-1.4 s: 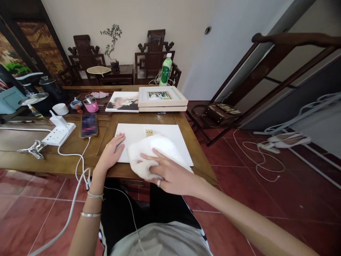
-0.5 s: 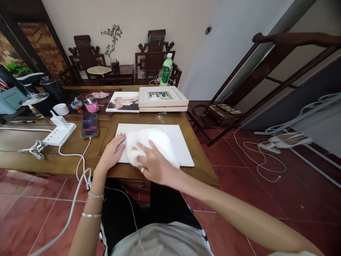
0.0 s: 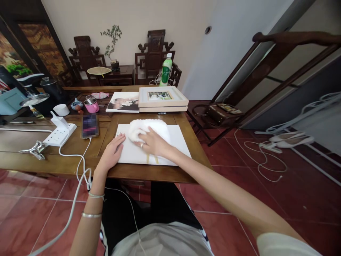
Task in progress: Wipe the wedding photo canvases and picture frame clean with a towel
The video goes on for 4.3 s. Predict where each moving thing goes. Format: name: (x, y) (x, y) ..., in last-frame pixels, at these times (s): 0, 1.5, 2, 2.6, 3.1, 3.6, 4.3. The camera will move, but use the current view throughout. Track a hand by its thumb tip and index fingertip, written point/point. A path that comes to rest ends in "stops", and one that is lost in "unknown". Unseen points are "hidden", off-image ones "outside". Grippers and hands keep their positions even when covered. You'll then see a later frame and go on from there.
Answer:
white towel: (149, 132) (143, 150) (136, 127) (173, 129) (180, 157) (168, 133) (157, 127)
left hand: (124, 145)/(128, 137) (121, 140)/(122, 129) (125, 145)/(128, 136) (125, 145)/(127, 137) unknown
right hand: (136, 142)/(136, 144) (138, 170)/(134, 173) (123, 130)/(124, 132) (161, 128)/(162, 131) (176, 173)/(182, 179) (152, 134)/(152, 138) (145, 132)/(145, 134)

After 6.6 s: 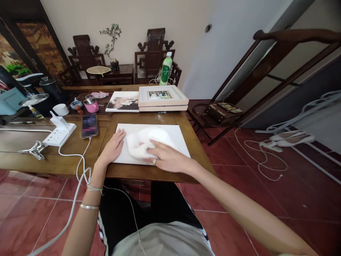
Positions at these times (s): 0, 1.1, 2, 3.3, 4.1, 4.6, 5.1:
white towel: (148, 143) (142, 134) (130, 123) (175, 128) (173, 126) (159, 152) (156, 135)
left hand: (124, 140)/(127, 133) (119, 135)/(122, 126) (125, 140)/(128, 133) stops
right hand: (146, 158)/(145, 160) (130, 149)/(127, 147) (118, 123)/(122, 128) (163, 136)/(166, 140) (157, 127)/(165, 133) (155, 173)/(153, 179) (141, 145)/(140, 147)

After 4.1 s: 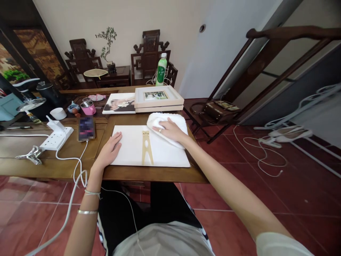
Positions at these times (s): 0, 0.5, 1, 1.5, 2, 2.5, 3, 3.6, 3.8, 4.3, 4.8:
white towel: (168, 127) (155, 154) (152, 136) (147, 143) (144, 148) (142, 130) (144, 158) (132, 141) (138, 156) (144, 130) (141, 126)
left hand: (122, 143)/(124, 135) (122, 144)/(124, 135) (122, 144)/(124, 135) (121, 144)/(124, 135) (120, 143)/(124, 135) (120, 143)/(125, 135) (120, 144)/(125, 136) (113, 137)/(117, 130) (117, 139)/(119, 132) (123, 145)/(125, 136) (122, 145)/(125, 137)
right hand: (153, 129)/(160, 134) (151, 175)/(149, 180) (138, 147)/(136, 148) (138, 155)/(136, 157) (135, 170)/(130, 170) (127, 143)/(125, 141) (135, 180)/(131, 178) (124, 160)/(121, 159) (137, 179)/(133, 184) (128, 133)/(129, 136) (129, 125)/(130, 129)

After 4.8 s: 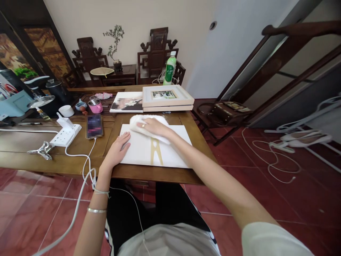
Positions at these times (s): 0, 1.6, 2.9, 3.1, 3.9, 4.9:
white towel: (149, 125) (194, 142) (191, 157) (196, 129) (185, 149) (185, 149)
dark wedding photo canvas with white back: hidden (158, 140) (152, 148) (147, 152) (125, 141) (120, 125)
left hand: (130, 143)/(133, 135) (122, 127)/(128, 129) (137, 177)/(133, 169) (130, 177)/(126, 168) (117, 160)/(109, 158) (116, 142)/(110, 144)
right hand: (137, 123)/(138, 127) (184, 151)/(195, 159) (171, 130)/(170, 132) (190, 124)/(193, 123) (135, 111)/(134, 107) (130, 107)/(128, 104)

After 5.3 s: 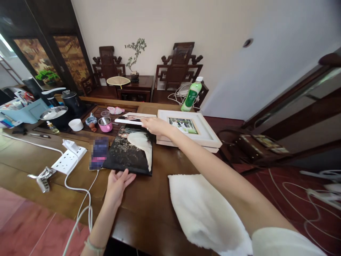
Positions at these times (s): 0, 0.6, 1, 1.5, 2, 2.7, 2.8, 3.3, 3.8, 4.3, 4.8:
white towel: (207, 213) (207, 213) (207, 213) (207, 213) (207, 213) (207, 213) (207, 213) (207, 213) (217, 201) (235, 205) (204, 197)
dark wedding photo canvas with white back: (132, 149) (129, 144) (126, 141) (126, 140) hidden hidden hidden hidden hidden hidden hidden
white wedding portrait canvas: (135, 119) (136, 125) stops
pale picture frame with garden wedding photo: (186, 127) (186, 127) (186, 127) (186, 127) (186, 127) (185, 124) (190, 123) (173, 153) (132, 198) (170, 223) (173, 207)
left hand: (128, 168)/(122, 165) (133, 146)/(131, 146) (137, 142)/(136, 140) (137, 140)/(135, 138) (138, 141)/(137, 144) (160, 127)/(156, 127) (161, 127)/(156, 127) (133, 154)/(131, 149) (92, 200)/(95, 189) (133, 201)/(131, 195) (144, 192)/(139, 184)
right hand: (143, 126)/(143, 125) (142, 138)/(138, 132) (145, 141)/(139, 134) (147, 140)/(140, 134) (199, 129)/(197, 127) (213, 137)/(214, 139) (221, 139)/(222, 141) (242, 218)/(258, 204) (233, 235)/(222, 226) outside/(242, 255) (221, 238)/(190, 209)

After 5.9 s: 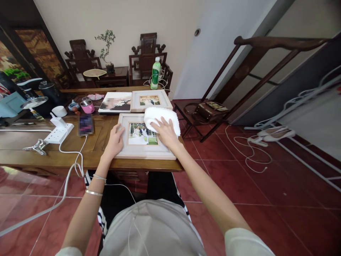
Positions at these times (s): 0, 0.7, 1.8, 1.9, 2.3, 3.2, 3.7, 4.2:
white towel: (162, 121) (165, 131) (161, 117) (163, 125) (161, 144) (155, 142) (153, 126) (151, 127)
right hand: (162, 132)/(150, 124) (173, 143)/(158, 132) (161, 129)/(149, 123) (161, 135)/(148, 130) (166, 159)/(146, 153) (159, 155)/(140, 150) (151, 139)/(139, 134) (150, 139)/(136, 135)

